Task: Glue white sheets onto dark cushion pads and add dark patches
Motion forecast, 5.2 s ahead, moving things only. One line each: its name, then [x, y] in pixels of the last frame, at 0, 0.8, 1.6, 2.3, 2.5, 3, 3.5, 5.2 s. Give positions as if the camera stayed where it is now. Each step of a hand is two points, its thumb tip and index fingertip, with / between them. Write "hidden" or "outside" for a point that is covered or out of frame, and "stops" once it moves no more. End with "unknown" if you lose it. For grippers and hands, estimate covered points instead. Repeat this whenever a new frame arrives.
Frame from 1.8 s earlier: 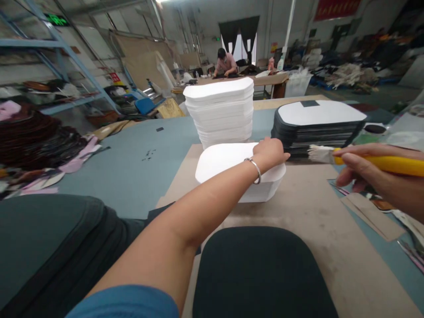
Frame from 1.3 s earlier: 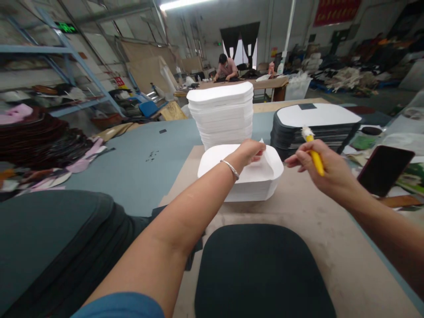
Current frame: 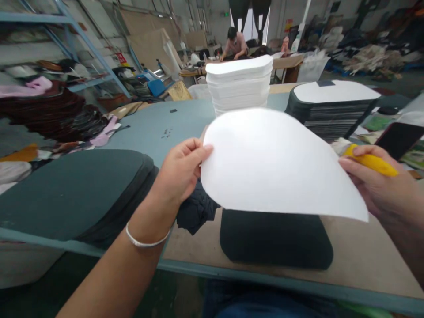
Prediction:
yellow-handled glue brush: hidden [333, 210] [333, 210] [333, 209] [333, 208] [328, 207] [295, 205] hidden
white oval sheet: [290, 152] [274, 222] [274, 224] [272, 223] [272, 224] [273, 223] [266, 225] [266, 225]

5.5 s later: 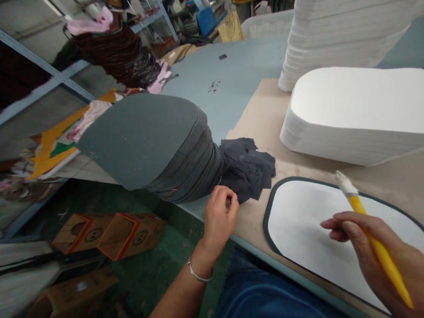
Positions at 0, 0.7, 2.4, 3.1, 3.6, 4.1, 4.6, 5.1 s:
yellow-handled glue brush: hidden [405, 241] hidden [357, 145] outside outside outside outside
small dark rectangular patch: [229, 201] [337, 226] [338, 202] [338, 202] [338, 202] hidden hidden hidden
dark oval cushion pad: [138, 137] [138, 137] [128, 125] [219, 171] [351, 283] [348, 241] [345, 235] [360, 236]
left hand: [233, 196]/[236, 201] [324, 219]/[320, 204] [129, 158]/[145, 157] [214, 201]/[239, 197] [274, 223]/[275, 218] [275, 198]/[267, 205] [276, 193]/[268, 198] [282, 198]/[272, 187]

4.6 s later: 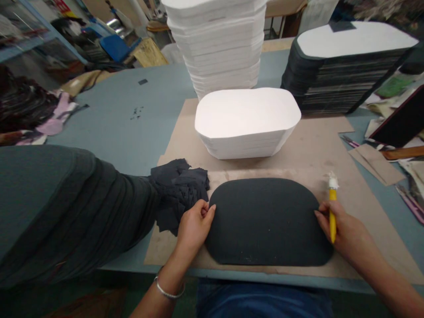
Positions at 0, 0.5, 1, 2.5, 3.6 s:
yellow-handled glue brush: [333, 206] [344, 215] [332, 70] [282, 58] [295, 101]
left hand: [214, 206]/[209, 214] [209, 213]/[208, 203] [251, 163]/[251, 148] [265, 151]/[258, 132] [235, 88]/[236, 112]
right hand: [316, 215]/[321, 212] [319, 224]/[326, 222] [318, 48]/[314, 68] [273, 63]/[274, 69] [281, 108]/[283, 116]

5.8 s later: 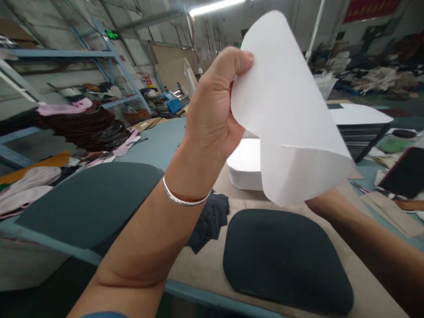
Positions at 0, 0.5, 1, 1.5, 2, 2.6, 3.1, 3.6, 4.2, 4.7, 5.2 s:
yellow-handled glue brush: hidden hidden hidden [358, 245] [354, 251] [355, 252] [359, 253] [357, 246] [344, 234] [306, 237] [292, 213]
white oval sheet: [288, 115] [312, 132] [298, 191] [284, 252] [282, 251] [281, 250] [287, 255] [284, 253] [281, 250] stops
right hand: [284, 172]/[282, 169] [293, 196]/[294, 191] unknown

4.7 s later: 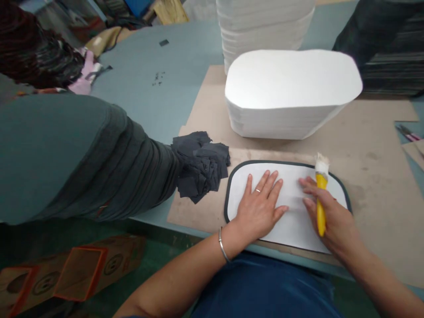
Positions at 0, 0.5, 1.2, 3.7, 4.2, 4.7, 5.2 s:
yellow-handled glue brush: [321, 193] [313, 167] outside hidden [374, 225] stops
white oval sheet: [288, 208] [288, 208] [288, 208] [287, 209] [277, 205] [280, 205] [284, 204]
left hand: [288, 208]/[283, 182] [276, 203]/[276, 186] [196, 179]/[194, 176] [225, 214]/[224, 219] [227, 211]/[222, 217] stops
right hand: [306, 202]/[303, 187] [297, 159]/[299, 171] outside unknown

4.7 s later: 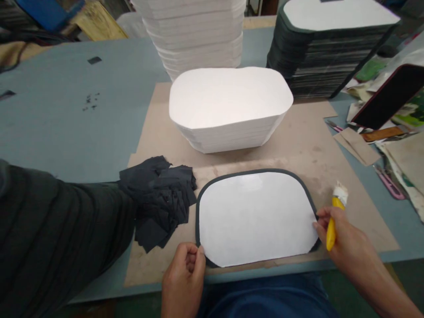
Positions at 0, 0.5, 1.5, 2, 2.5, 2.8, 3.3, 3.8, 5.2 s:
yellow-handled glue brush: [336, 216] [335, 214] [302, 202] [296, 210] [287, 221] [258, 231] [295, 201] [275, 173] [380, 231]
small dark rectangular patch: hidden hidden hidden [151, 240] [146, 265] [227, 241] [256, 214] [253, 185] [254, 185]
left hand: [201, 248]/[198, 257] [200, 249]/[198, 254] [260, 228]/[252, 200] [153, 241]/[150, 238] [149, 256]/[157, 258] [229, 250]/[234, 252] [247, 212]/[242, 199] [244, 186]/[244, 173] [188, 249]/[183, 237]
right hand: [315, 224]/[318, 218] [316, 227]/[319, 218] [282, 219]/[286, 209] unknown

